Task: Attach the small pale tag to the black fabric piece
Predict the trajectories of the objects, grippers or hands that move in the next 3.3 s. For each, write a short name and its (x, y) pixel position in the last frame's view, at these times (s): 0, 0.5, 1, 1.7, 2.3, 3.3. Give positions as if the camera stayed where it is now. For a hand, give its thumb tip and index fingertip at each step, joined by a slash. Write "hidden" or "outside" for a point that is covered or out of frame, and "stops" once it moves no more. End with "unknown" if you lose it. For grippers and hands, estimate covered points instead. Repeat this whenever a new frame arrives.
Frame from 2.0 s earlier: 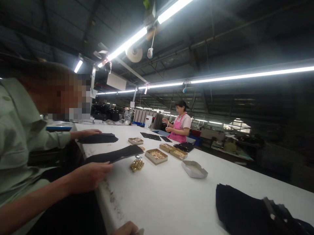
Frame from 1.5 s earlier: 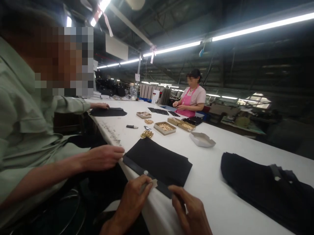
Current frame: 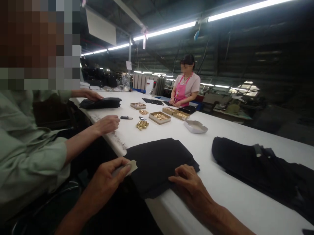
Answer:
small pale tag paper: (132, 167) (162, 178) (163, 182) (159, 181) (163, 171) (168, 192)
left hand: (134, 165)/(132, 173) (163, 174)/(161, 184) (163, 177)/(164, 185) (160, 174)/(162, 182) (165, 169)/(165, 174) (169, 192)/(175, 193)
right hand: (178, 179)/(168, 180) (180, 177)/(171, 175) (167, 177)/(165, 177) (165, 175)/(165, 183) (170, 166)/(167, 170) (179, 179)/(175, 184)

